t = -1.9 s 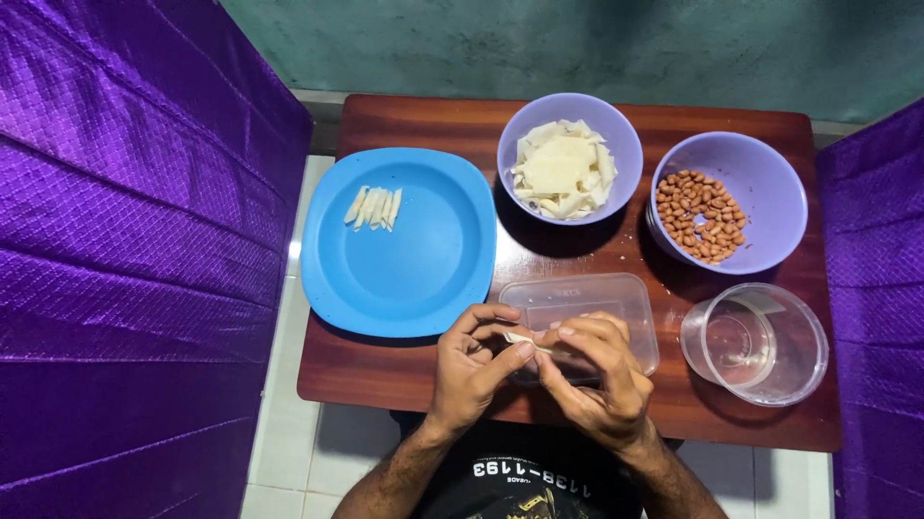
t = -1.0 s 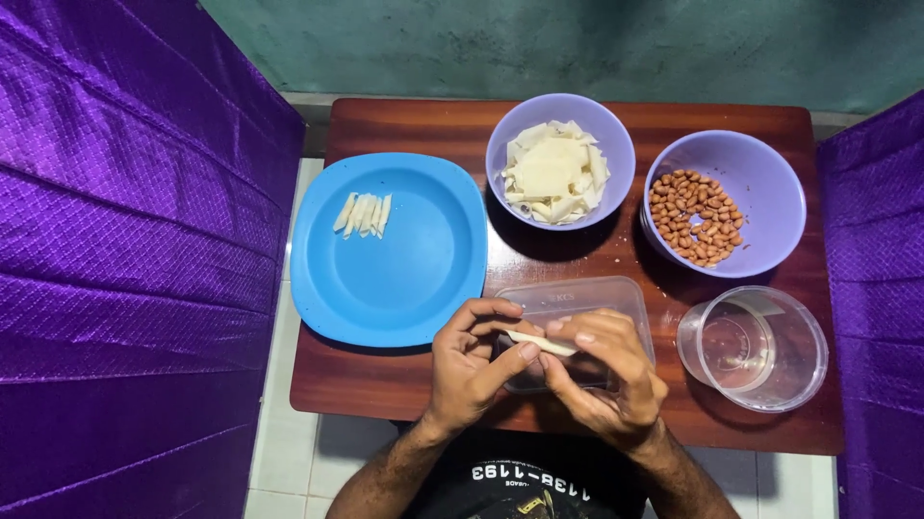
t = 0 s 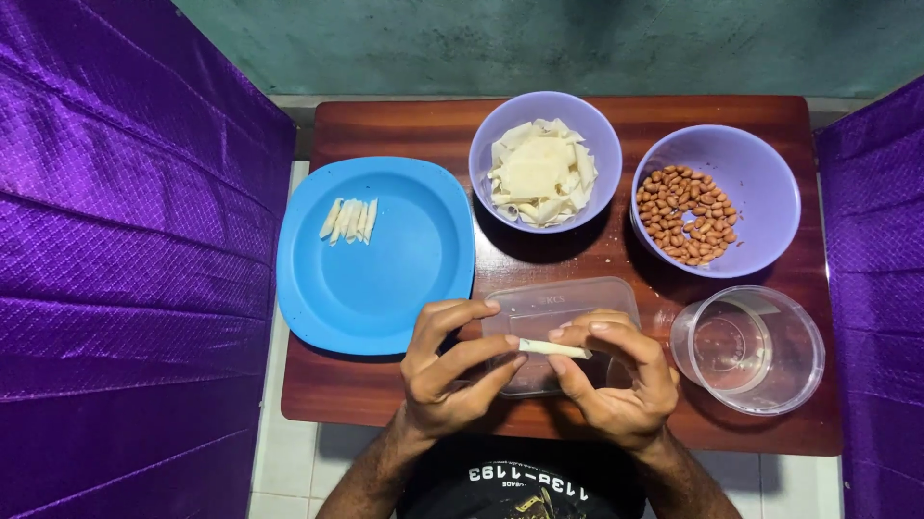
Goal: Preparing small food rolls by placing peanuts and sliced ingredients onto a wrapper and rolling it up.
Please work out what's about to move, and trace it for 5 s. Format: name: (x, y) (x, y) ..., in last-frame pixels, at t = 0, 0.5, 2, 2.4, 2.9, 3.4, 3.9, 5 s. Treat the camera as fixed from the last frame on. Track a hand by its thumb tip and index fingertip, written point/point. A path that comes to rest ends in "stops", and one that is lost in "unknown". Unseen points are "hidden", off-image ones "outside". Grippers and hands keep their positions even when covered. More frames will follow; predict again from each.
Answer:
rolled white wrapper: (553, 349) (556, 353) (541, 343) (540, 349) (536, 356) (535, 356) (523, 355) (525, 359)
left hand: (523, 349)/(510, 339) (529, 359)/(514, 355) (526, 346)/(528, 334) (541, 355)/(534, 343) (543, 361)/(533, 350) (543, 361)/(532, 352) (533, 357)/(526, 345) (534, 362)/(534, 352)

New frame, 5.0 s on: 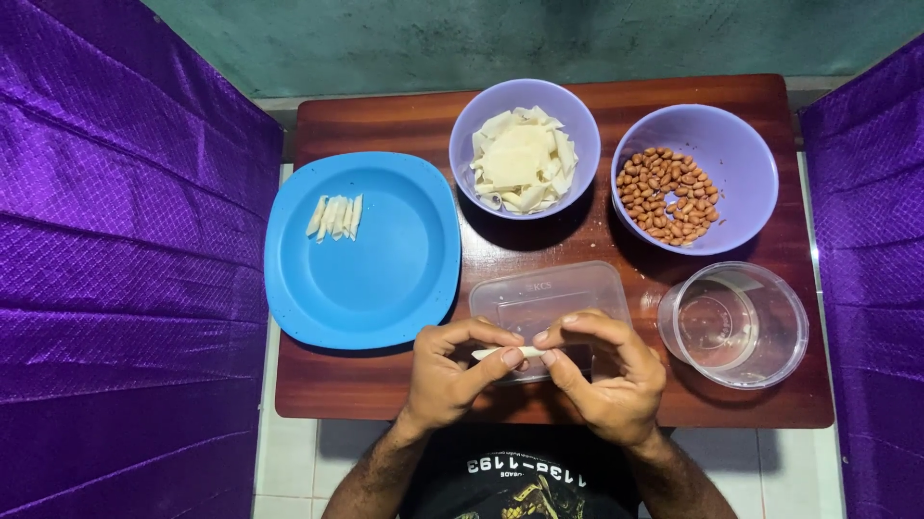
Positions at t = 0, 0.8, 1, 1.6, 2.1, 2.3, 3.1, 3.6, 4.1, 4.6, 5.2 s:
rolled white wrapper: (510, 352) (514, 348) (510, 344) (513, 346) (518, 344) (521, 345) (532, 347) (522, 379) (476, 402) (407, 272) (378, 216)
left hand: (519, 355)/(519, 344) (524, 358)/(519, 336) (518, 350)/(515, 336) (521, 353)/(518, 339) (518, 355)/(512, 336) (523, 357)/(515, 337) (512, 356)/(497, 354) (503, 388)/(485, 385) (477, 415)/(459, 405) (365, 328)/(359, 329) (327, 221)/(326, 215)
right hand: (548, 354)/(568, 324) (551, 346)/(563, 315) (558, 345)/(573, 314) (550, 352)/(564, 313) (549, 346)/(565, 311) (532, 357)/(544, 319) (543, 356)/(557, 323) (529, 388)/(531, 359) (489, 410)/(481, 389) (428, 276)/(423, 268) (392, 205)/(389, 212)

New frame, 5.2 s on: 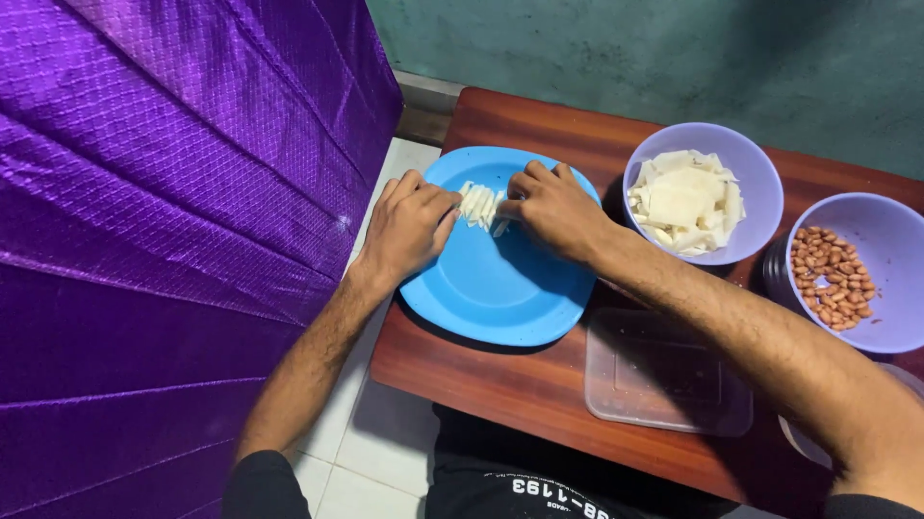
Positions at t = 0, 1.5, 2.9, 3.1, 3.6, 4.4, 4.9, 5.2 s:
left hand: (457, 209)/(457, 203) (454, 208)/(461, 212) (448, 208)/(456, 212) (449, 210)/(461, 209) (456, 215)/(464, 211) (465, 219)/(476, 208) (479, 234)/(485, 221) (507, 228)/(516, 211)
right hand: (517, 211)/(511, 217) (510, 213)/(501, 210) (493, 211)/(484, 206) (501, 211)/(494, 205) (501, 213)/(501, 209) (499, 214)/(500, 207) (645, 178)/(643, 153) (662, 239)/(655, 168)

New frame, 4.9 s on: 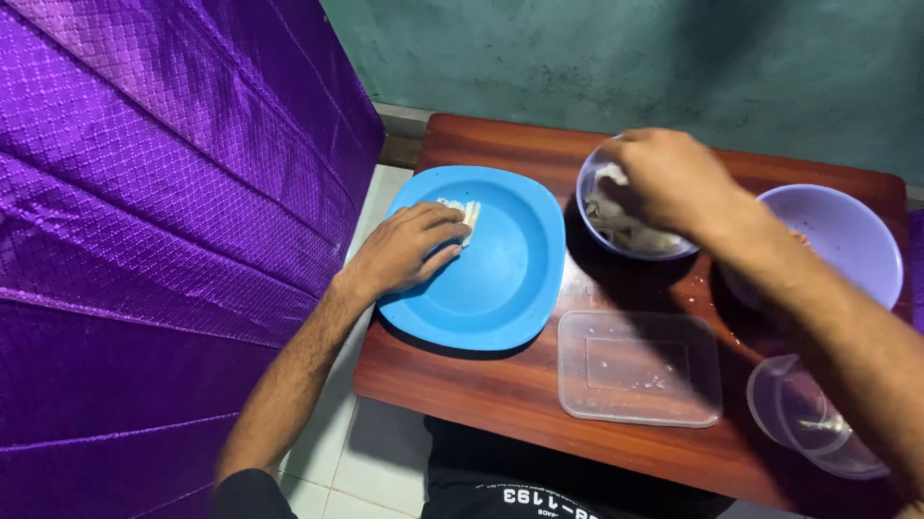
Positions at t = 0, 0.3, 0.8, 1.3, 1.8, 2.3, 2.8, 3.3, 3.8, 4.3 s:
square white wrapper sheet: hidden (624, 195) (641, 202) (670, 182) (674, 188) (669, 189) (660, 208) (657, 196) (656, 213) (680, 252)
left hand: (461, 247)/(466, 234) (484, 239)/(492, 223) (601, 223)/(607, 196) (627, 195)/(637, 183) (654, 229)/(654, 177) (637, 193)/(649, 162) (643, 220)/(662, 189) (641, 207)/(650, 173) (650, 216)/(653, 172) (668, 256)/(672, 268)
right hand: (609, 186)/(606, 163) (633, 241)/(620, 176) (646, 219)/(638, 185) (673, 203)/(671, 136) (672, 209)/(673, 153) (682, 194)/(673, 146) (672, 212)/(664, 200) (685, 217)/(676, 194) (654, 221)/(656, 199) (708, 259)/(682, 230)

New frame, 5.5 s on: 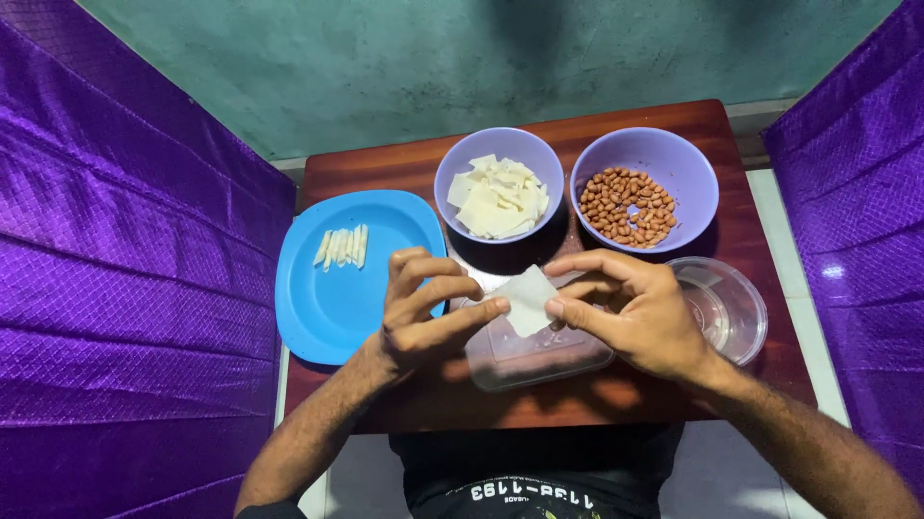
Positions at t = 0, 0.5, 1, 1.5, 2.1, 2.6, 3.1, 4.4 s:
square white wrapper sheet: (527, 300) (533, 314) (526, 347) (525, 349) (531, 349) (531, 364) (522, 363) (533, 353)
left hand: (494, 307)/(500, 305) (507, 317)/(516, 299) (510, 355)/(513, 347) (512, 352)/(514, 347) (521, 356)/(523, 346) (523, 373)/(522, 349) (517, 353)/(515, 321) (531, 362)/(536, 337)
right hand: (553, 306)/(545, 265) (537, 350)/(525, 328) (530, 372)/(526, 347) (535, 354)/(527, 346) (544, 346)/(536, 340) (541, 365)/(543, 345) (544, 360)/(530, 347) (583, 375)/(582, 358)

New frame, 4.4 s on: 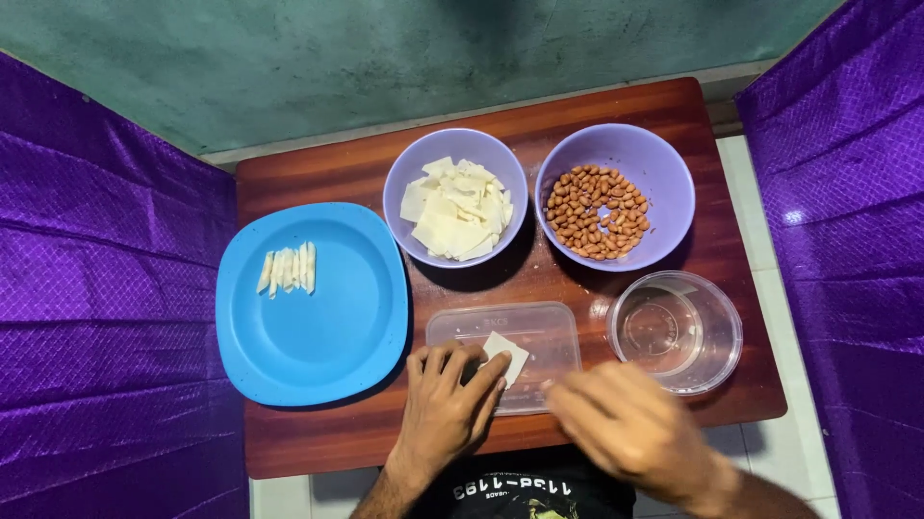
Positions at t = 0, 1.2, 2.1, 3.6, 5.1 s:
square white wrapper sheet: (504, 358) (501, 358) (487, 349) (487, 364) (487, 364)
left hand: (501, 381)/(505, 355) (511, 382)/(504, 358) (487, 364)/(497, 356) (583, 251)/(578, 203) (580, 197)/(576, 180)
right hand: (553, 412)/(552, 392) (615, 193)/(595, 175) (612, 205)/(607, 191) (628, 222)/(623, 191) (628, 190)/(626, 183)

